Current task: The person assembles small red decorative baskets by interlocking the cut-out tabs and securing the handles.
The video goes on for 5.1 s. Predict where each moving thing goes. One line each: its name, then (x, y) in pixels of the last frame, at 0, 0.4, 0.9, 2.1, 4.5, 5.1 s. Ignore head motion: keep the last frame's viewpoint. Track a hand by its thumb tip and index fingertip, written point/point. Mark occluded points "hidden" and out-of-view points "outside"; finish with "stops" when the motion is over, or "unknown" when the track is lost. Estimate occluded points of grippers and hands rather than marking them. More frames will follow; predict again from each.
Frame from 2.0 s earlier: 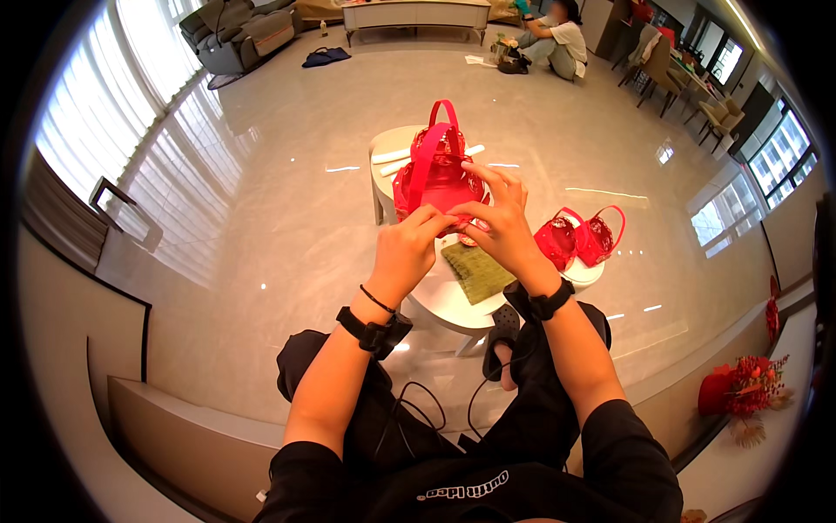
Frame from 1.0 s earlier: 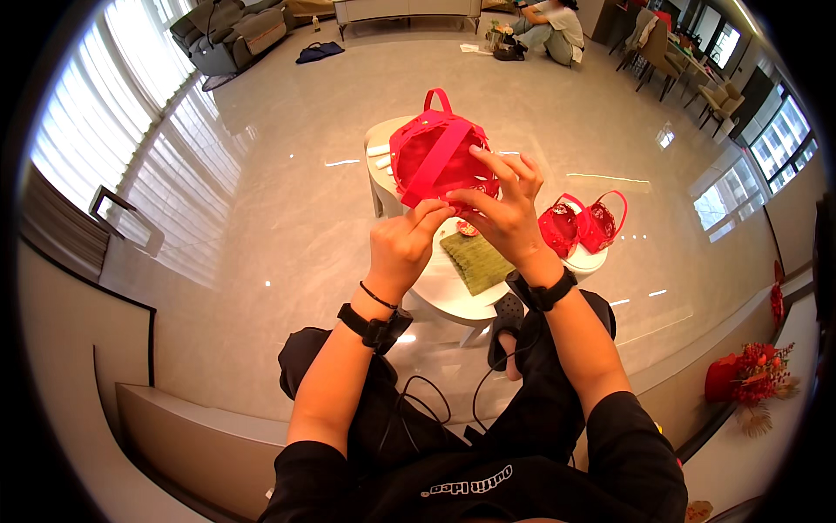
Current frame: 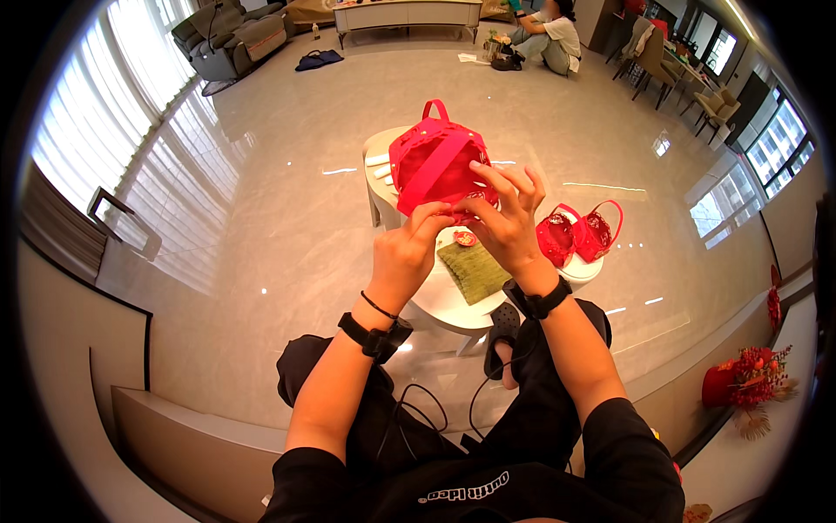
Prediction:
red cut-out basket with handle: (440, 169) (442, 172) (438, 181) (435, 176) (485, 164) (519, 172)
right hand: (465, 218)/(467, 208) (467, 216)/(472, 213) (470, 214)/(472, 212) (459, 224)/(458, 213) (500, 192)/(510, 181) (527, 195)/(536, 185)

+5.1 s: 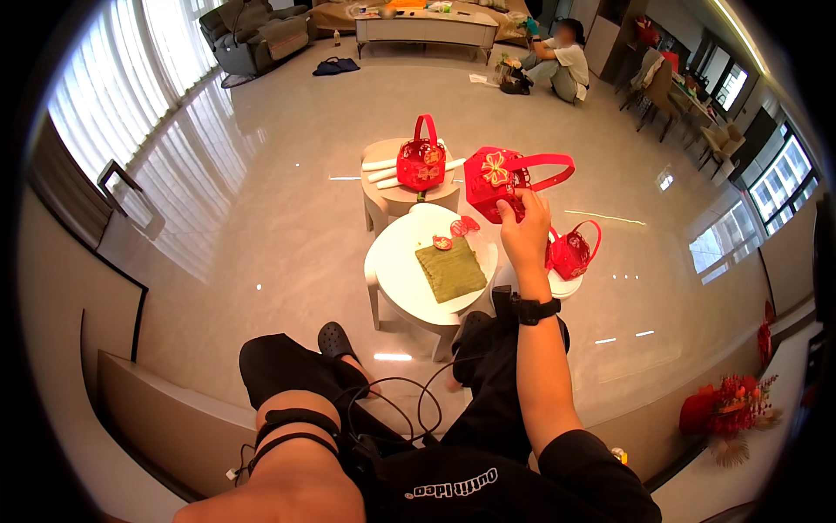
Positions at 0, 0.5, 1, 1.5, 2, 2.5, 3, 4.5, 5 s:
red cut-out basket with handle: (495, 183) (484, 178) (462, 175) (450, 178) (424, 178) (407, 192) (375, 204) (387, 208) (386, 210)
right hand: (500, 204)/(510, 196) (491, 202)/(500, 193) (470, 200)/(479, 190) (458, 202)/(465, 193) (438, 203)/(446, 194) (428, 209)/(429, 200) (423, 228)/(427, 203) (430, 222)/(434, 221) (429, 230)/(429, 217)

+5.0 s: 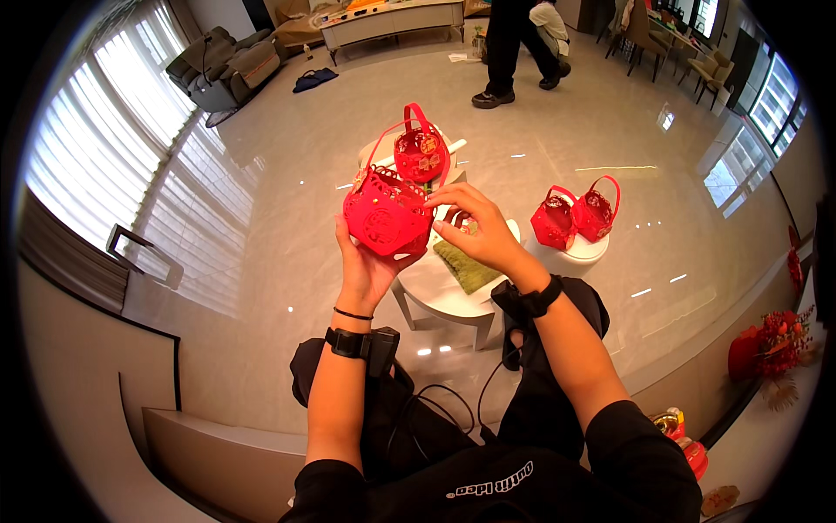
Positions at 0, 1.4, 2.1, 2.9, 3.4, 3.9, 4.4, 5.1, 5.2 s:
red cut-out basket with handle: (388, 214) (434, 234) (433, 228) (433, 234) (436, 234) (432, 238) (381, 217) (375, 212) (374, 213)
left hand: (330, 213)/(388, 196) (424, 234)/(414, 226) (429, 238)/(418, 231) (427, 232)/(418, 230) (428, 230)/(417, 228) (431, 232)/(422, 226) (397, 222)/(388, 215) (383, 214)/(371, 209) (385, 213)/(373, 209)
right hand: (438, 224)/(434, 211) (449, 214)/(449, 209) (445, 222)/(444, 217) (446, 220)/(446, 216) (448, 219)/(448, 215) (443, 230)/(438, 211) (467, 205)/(461, 190) (440, 242)/(434, 236) (440, 240)/(437, 236)

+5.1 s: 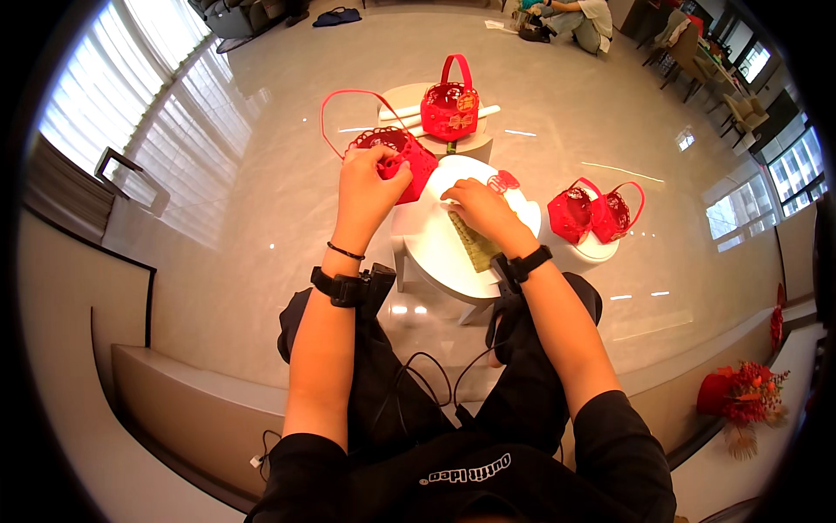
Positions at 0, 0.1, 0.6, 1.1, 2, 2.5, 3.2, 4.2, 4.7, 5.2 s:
red cut-out basket with handle: (395, 163) (394, 164) (382, 166) (375, 174) (415, 182) (427, 176) (431, 175) (445, 174) stops
left hand: (405, 167)/(391, 158) (407, 167)/(393, 159) (385, 163)/(374, 159) (373, 166)/(364, 165) (412, 175)/(406, 174) (435, 182)/(423, 170) (441, 187)/(433, 175) (440, 207)/(445, 199) (442, 207)/(447, 199) (445, 202)/(451, 194)
right hand: (455, 208)/(449, 200) (454, 206)/(451, 201) (445, 216)/(441, 212) (437, 253)/(433, 247) (462, 192)/(461, 180) (456, 190)/(461, 180) (455, 194)/(462, 185) (455, 213)/(465, 199) (455, 213)/(469, 200) (464, 198)/(476, 192)

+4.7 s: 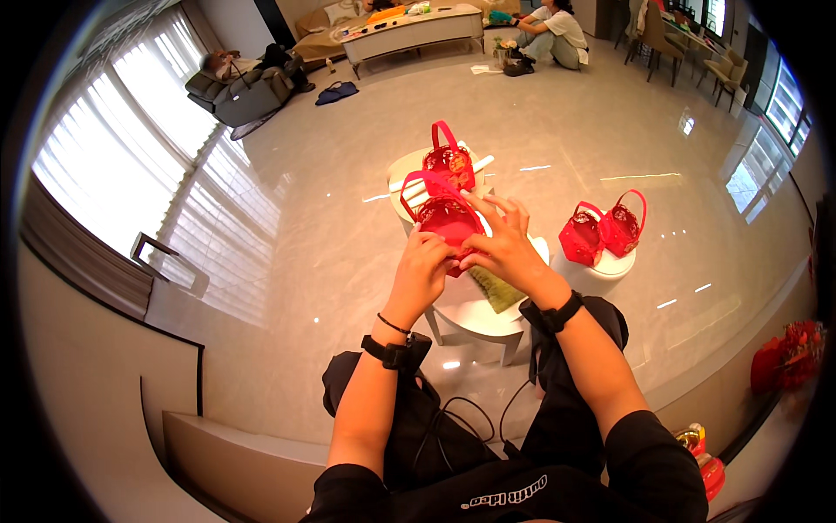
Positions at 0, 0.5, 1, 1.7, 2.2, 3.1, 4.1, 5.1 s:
red cut-out basket with handle: (448, 233) (448, 231) (449, 226) (447, 220) (446, 223) (404, 233) (461, 215) (446, 232)
left hand: (451, 263)/(453, 255) (452, 258)/(455, 250) (451, 256)/(455, 245) (446, 256)/(451, 246) (449, 259)/(453, 250) (416, 241)/(410, 234) (422, 253)/(428, 244) (450, 247)/(449, 234)
right hand: (463, 266)/(473, 251) (468, 251)/(476, 243) (469, 249)/(478, 243) (462, 254)/(469, 245) (470, 255)/(472, 249) (470, 239)/(461, 225) (511, 188)/(479, 183) (479, 210)/(468, 196)

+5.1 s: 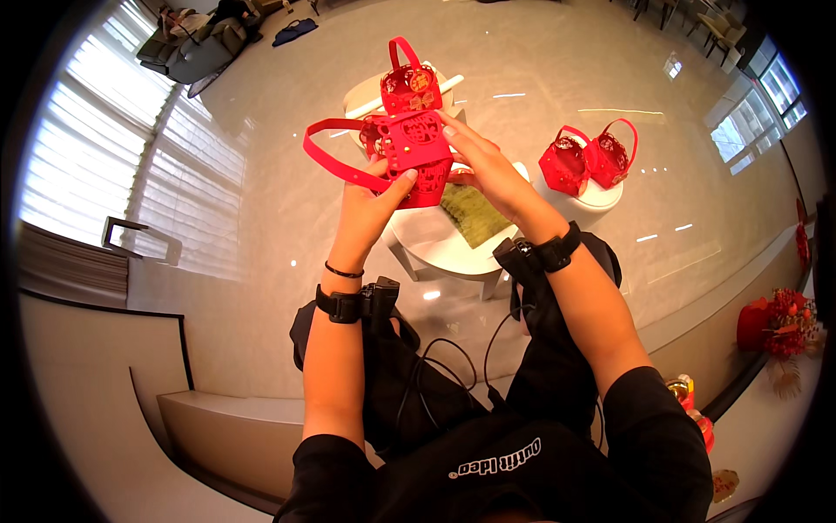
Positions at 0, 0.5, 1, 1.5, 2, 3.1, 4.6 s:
red cut-out basket with handle: (409, 158) (396, 166) (397, 169) (397, 170) (394, 172) (398, 168) (388, 161)
left hand: (414, 175)/(413, 161) (399, 169)/(402, 148) (416, 179)/(415, 149) (401, 164)/(404, 148) (406, 170)/(408, 152) stops
right hand: (447, 130)/(434, 115) (437, 150)/(418, 126) (441, 154)/(423, 131) (438, 149)/(425, 137) stops

